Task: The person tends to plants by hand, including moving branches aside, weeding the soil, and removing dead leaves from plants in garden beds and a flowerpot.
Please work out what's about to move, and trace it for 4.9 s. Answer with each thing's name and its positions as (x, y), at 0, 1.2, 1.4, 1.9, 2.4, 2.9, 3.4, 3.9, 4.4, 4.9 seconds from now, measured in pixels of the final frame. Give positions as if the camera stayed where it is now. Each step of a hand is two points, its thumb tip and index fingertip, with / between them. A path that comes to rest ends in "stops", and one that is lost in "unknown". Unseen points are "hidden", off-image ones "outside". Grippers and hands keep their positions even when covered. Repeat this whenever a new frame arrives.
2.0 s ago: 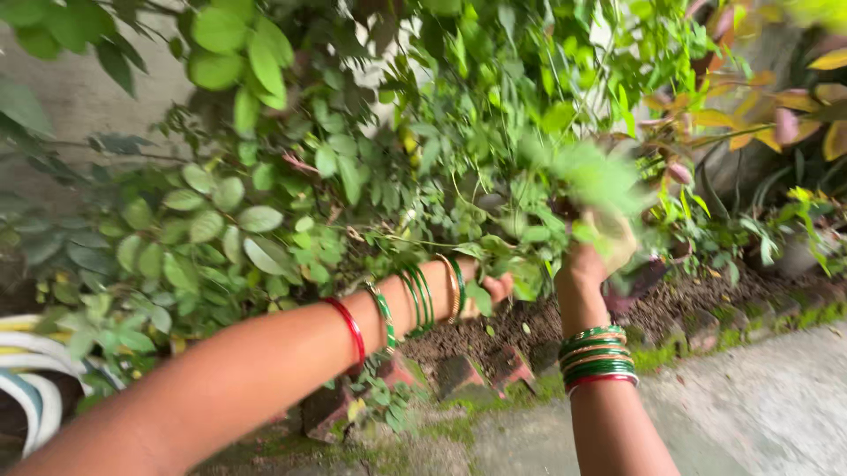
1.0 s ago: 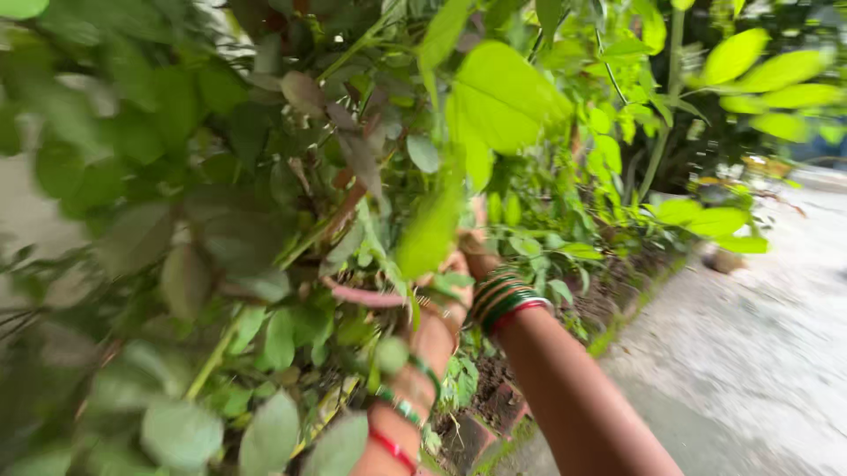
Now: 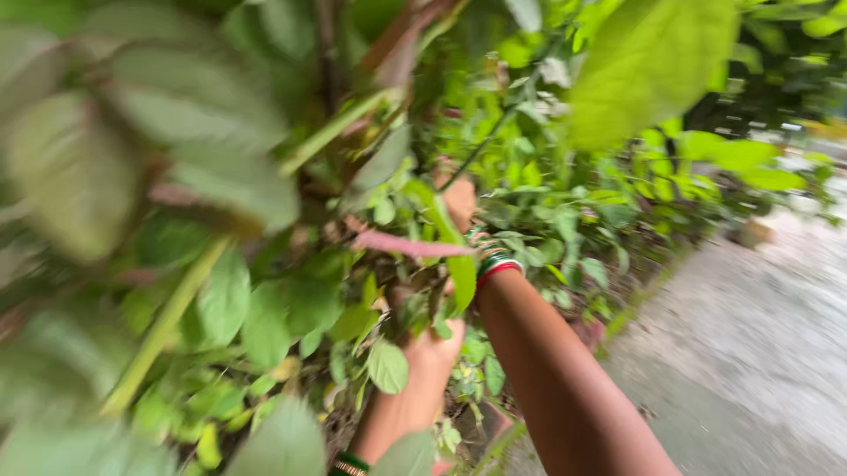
left hand: (424, 274)/(435, 268) (473, 292)/(489, 299) (457, 280)/(462, 303) (404, 256)/(417, 281) (415, 186)/(430, 210) (429, 212)/(440, 237) (441, 226)/(448, 253) (441, 234)/(444, 259) (439, 232)/(444, 256) (450, 235)/(457, 252)
right hand: (428, 197)/(433, 185) (509, 140)/(516, 142) (514, 150)/(522, 153) (410, 228)/(412, 223) (424, 215)/(419, 219) (464, 207)/(451, 200) (523, 147)/(530, 149) (452, 166)/(460, 165) (456, 214)/(445, 190) (482, 207)/(489, 205)

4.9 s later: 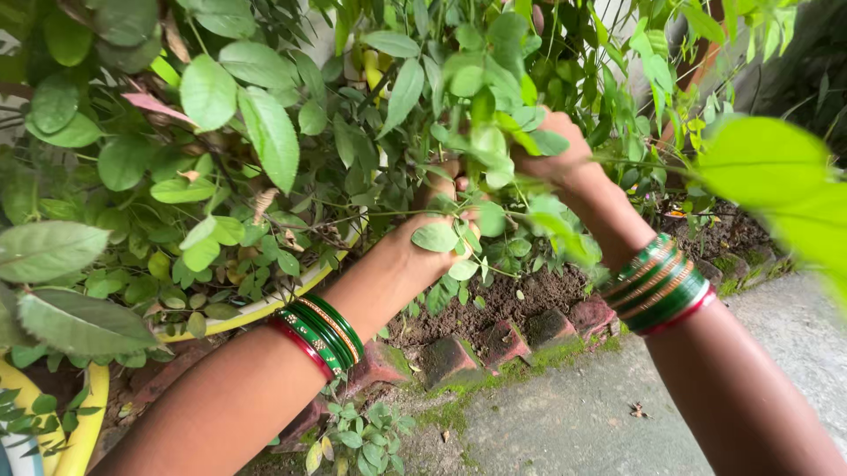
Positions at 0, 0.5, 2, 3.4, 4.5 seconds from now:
handful of plucked leaves and weeds: hidden hidden (329, 176) (302, 154) (316, 169)
left hand: (463, 152)/(463, 168) (450, 226)/(449, 238) (341, 134)/(347, 146) (321, 102)/(317, 121) (342, 116)/(331, 134)
right hand: (506, 133)/(516, 134) (459, 230)/(480, 221) (357, 267)/(358, 247) (323, 273)/(319, 286) (300, 207)/(299, 206)

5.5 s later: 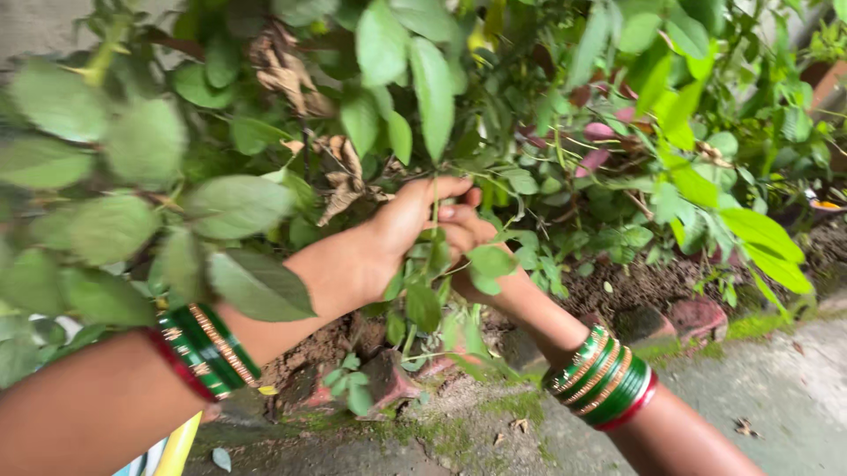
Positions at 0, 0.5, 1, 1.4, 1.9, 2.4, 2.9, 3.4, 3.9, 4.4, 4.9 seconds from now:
handful of plucked leaves and weeds: (439, 222) (505, 325) (545, 391) (526, 355) (483, 350) (478, 339) hidden hidden hidden (474, 362) hidden
left hand: (471, 183)/(469, 198) (537, 294)/(532, 316) (548, 366)/(557, 378) (527, 335)/(531, 340) (489, 331)/(489, 334) (479, 321)/(479, 326) (486, 292)/(491, 293) (472, 289)/(468, 293) (445, 333)/(452, 335) (479, 337)/(482, 342) (447, 335)/(455, 332)
right hand: (444, 250)/(436, 231) (545, 328)/(540, 310) (593, 331)/(584, 330) (564, 289)/(585, 276) (450, 298)/(457, 274) (441, 288)/(440, 272) (442, 298)/(444, 286) (446, 313)/(442, 302) (448, 311)/(447, 294) (474, 309)/(476, 299) (485, 323)/(486, 322)

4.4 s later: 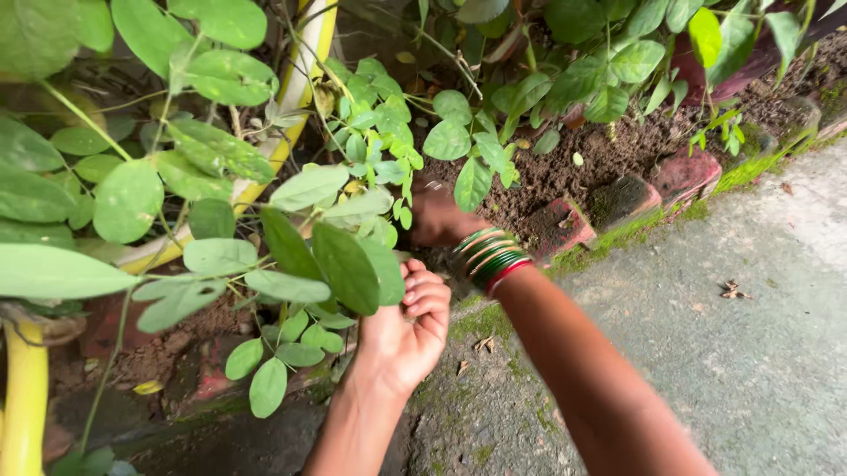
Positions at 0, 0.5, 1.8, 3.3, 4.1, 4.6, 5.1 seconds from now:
handful of plucked leaves and weeds: (401, 299) hidden (387, 283) (386, 319) (308, 374) (312, 394) (352, 399)
left hand: (402, 263)/(407, 269) (356, 271)/(368, 264) (362, 248)/(385, 234) (366, 280)/(380, 286) (297, 320)/(320, 317) (305, 347)/(316, 359) (341, 340)/(372, 335)
right hand: (408, 225)/(409, 211) (425, 239)/(426, 237) (439, 258)/(436, 237) (361, 308)/(354, 295) (339, 459)/(309, 453) (394, 453)/(372, 447) (326, 390)/(309, 364)

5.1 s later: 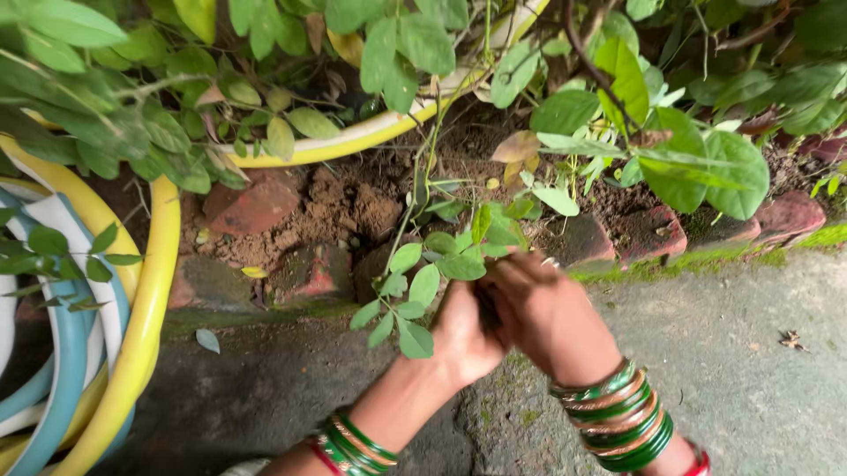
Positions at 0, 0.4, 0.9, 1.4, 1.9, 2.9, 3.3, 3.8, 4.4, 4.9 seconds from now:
handful of plucked leaves and weeds: (484, 304) (459, 291) (402, 275) (460, 300) (460, 324) (433, 323) (431, 324) (434, 322) (509, 342) (799, 286)
left hand: (489, 253)/(518, 258) (476, 229)/(492, 236) (404, 212)/(403, 226) (442, 251)/(456, 262) (466, 274)/(456, 287) (440, 284)/(432, 295) (438, 289)/(432, 298) (439, 284)/(434, 294) (501, 296)/(515, 303) outside
right hand: (494, 286)/(489, 260) (530, 250)/(518, 232) (450, 271)/(434, 265) (489, 275)/(480, 245) (561, 289)/(579, 258) (417, 395)/(410, 364) (468, 372)/(456, 351) (475, 388)/(452, 363) (539, 331)/(533, 316) outside

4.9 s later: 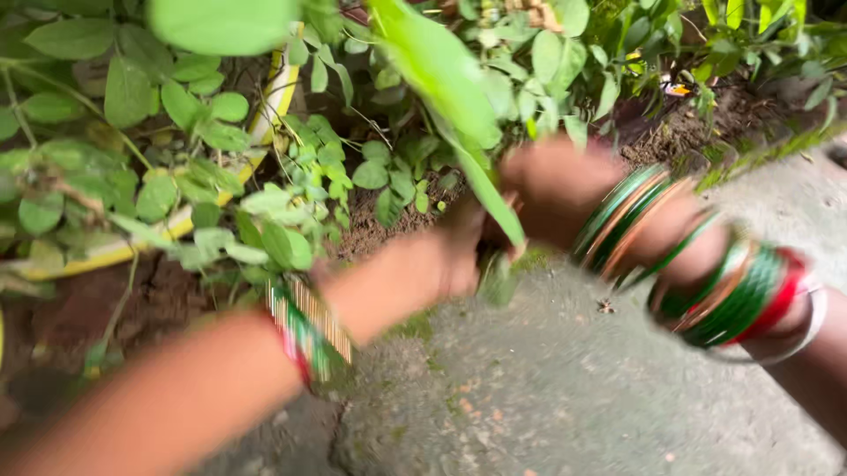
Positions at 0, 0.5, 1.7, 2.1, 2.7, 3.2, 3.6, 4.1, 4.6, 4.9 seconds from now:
handful of plucked leaves and weeds: (495, 262) (499, 205) (517, 199) (472, 230) (456, 239) (445, 245) (444, 233) (440, 239) (442, 217) (427, 223)
left hand: (502, 193)/(521, 198) (580, 170)/(563, 172) (570, 156)/(563, 165) (491, 178)/(492, 189) (466, 192)/(469, 201) (459, 201)/(463, 206) (452, 193)/(451, 195) (443, 223)/(443, 218) (442, 189)/(446, 190) (434, 183)/(432, 182)
right hand: (507, 217)/(496, 206) (651, 113)/(626, 115) (542, 220)/(536, 214) (470, 216)/(469, 210) (444, 190)/(440, 177) (473, 226)/(464, 204) (466, 209)/(468, 174) (451, 190)/(447, 179) (444, 202)/(442, 182) (452, 199)/(447, 195)

